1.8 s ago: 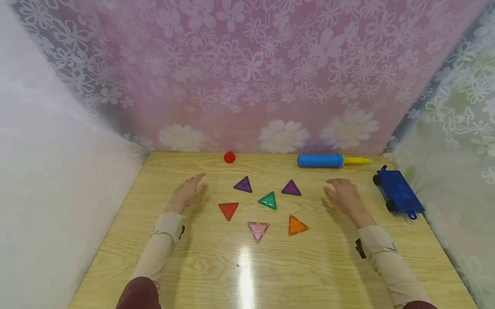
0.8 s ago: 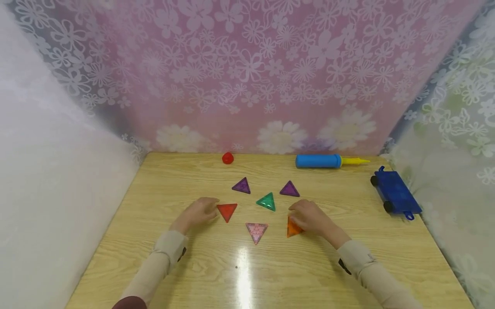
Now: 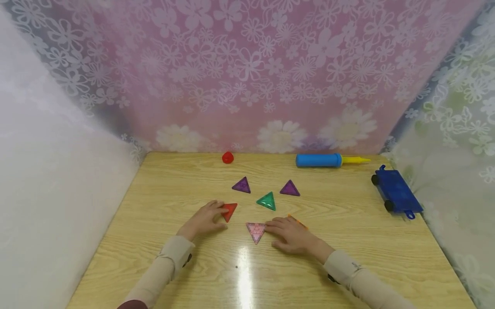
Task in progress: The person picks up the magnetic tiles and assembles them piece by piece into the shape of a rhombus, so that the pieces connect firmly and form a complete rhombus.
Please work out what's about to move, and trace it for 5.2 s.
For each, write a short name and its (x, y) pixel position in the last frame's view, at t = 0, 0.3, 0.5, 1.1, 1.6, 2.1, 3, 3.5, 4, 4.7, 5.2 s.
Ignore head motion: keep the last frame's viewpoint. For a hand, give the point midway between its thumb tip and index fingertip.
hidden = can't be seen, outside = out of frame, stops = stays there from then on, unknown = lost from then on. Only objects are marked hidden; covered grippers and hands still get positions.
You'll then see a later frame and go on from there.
red triangular magnetic tile: (228, 210) (228, 210) (228, 211) (227, 215) (227, 215) (226, 215) (230, 218) (236, 220) (238, 220) (234, 226) (232, 227)
pink triangular magnetic tile: (257, 230) (256, 231) (256, 232) (256, 232) (256, 233) (258, 232) (256, 225) (252, 223) (252, 222) (247, 228) (246, 230)
left hand: (233, 218) (233, 219) (233, 220) (232, 218) (234, 216) (234, 218) (239, 217) (243, 219) (245, 219) (242, 225) (241, 226)
right hand: (273, 234) (272, 236) (273, 237) (266, 233) (260, 234) (262, 234) (259, 222) (256, 219) (254, 219) (252, 227) (251, 228)

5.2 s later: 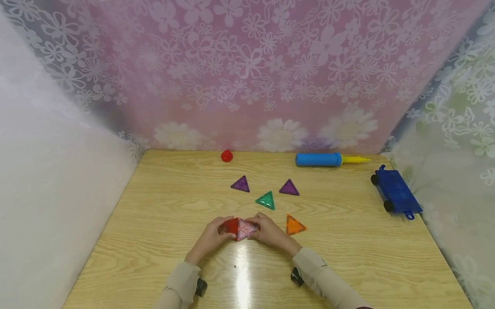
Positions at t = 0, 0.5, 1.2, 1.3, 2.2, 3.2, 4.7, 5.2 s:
purple triangular magnetic tile: (241, 185) (241, 185) (241, 185) (241, 185) (241, 185) (243, 194) (242, 201) (242, 202)
right hand: (250, 228) (250, 229) (252, 208) (251, 205) (248, 199) (248, 212) (250, 201) (250, 202)

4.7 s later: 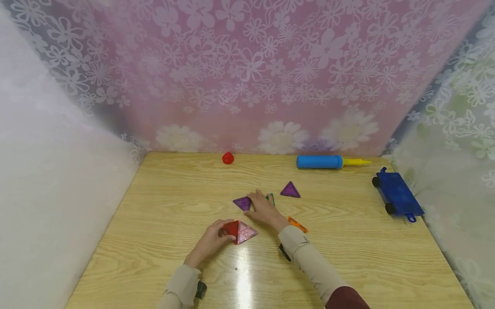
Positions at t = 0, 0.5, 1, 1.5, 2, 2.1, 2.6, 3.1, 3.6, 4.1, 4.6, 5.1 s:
purple triangular magnetic tile: (243, 203) (243, 204) (244, 207) (246, 209) (248, 211) (248, 212) (249, 215) (248, 215) (247, 215) (245, 217) stops
right hand: (251, 203) (251, 204) (251, 206) (253, 209) (257, 208) (258, 207) (259, 212) (257, 214) (255, 215) (252, 217) stops

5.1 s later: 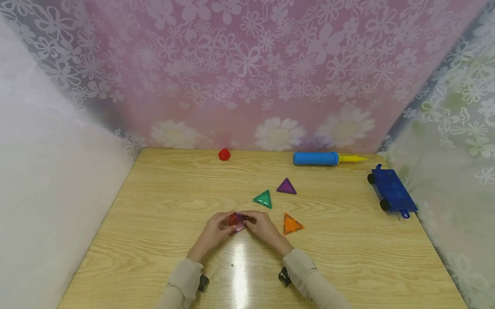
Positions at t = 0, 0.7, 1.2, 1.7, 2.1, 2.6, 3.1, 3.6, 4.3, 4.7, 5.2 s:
red triangular magnetic tile: (232, 221) (233, 221) (232, 221) (230, 220) (227, 217) (222, 213) stops
pink triangular magnetic tile: (240, 227) (241, 224) (240, 223) (238, 220) (235, 217) (230, 215) (228, 212) stops
purple triangular magnetic tile: (241, 217) (242, 215) (240, 214) (236, 212) (233, 210) (228, 206) stops
orange triangular magnetic tile: (291, 224) (291, 224) (291, 224) (291, 224) (291, 224) (291, 223) (291, 224) (290, 224) (285, 225) (279, 226) (269, 228)
left hand: (241, 219) (241, 219) (241, 220) (239, 217) (235, 216) (231, 212) stops
right hand: (246, 217) (247, 214) (250, 214) (257, 218) (270, 220) (290, 222) (299, 229) (298, 228) (293, 228) (287, 230) (278, 231)

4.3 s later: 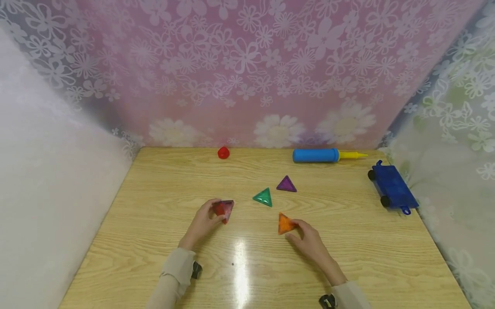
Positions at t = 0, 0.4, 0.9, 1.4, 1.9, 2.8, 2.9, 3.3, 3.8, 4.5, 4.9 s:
orange triangular magnetic tile: (285, 224) (280, 225) (269, 227) (258, 228) stops
green triangular magnetic tile: (264, 197) (264, 197) (264, 197) (264, 197) (264, 197) (264, 197) (264, 197) (263, 197) (264, 198) (271, 210) (272, 213)
right hand: (293, 227) (288, 228) (278, 229) (267, 229) (266, 229) (275, 215) (275, 214) (271, 212) (272, 214) (280, 225) (282, 224)

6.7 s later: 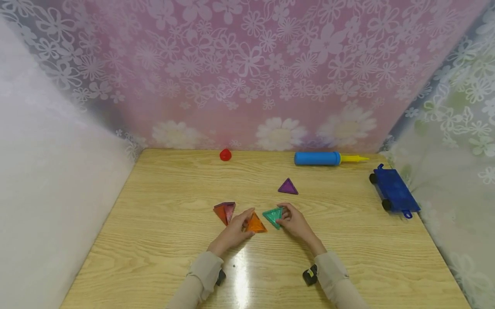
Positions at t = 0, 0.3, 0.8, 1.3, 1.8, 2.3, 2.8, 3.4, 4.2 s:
right hand: (282, 213) (284, 213) (280, 215) (277, 217) (277, 220) (275, 220) stops

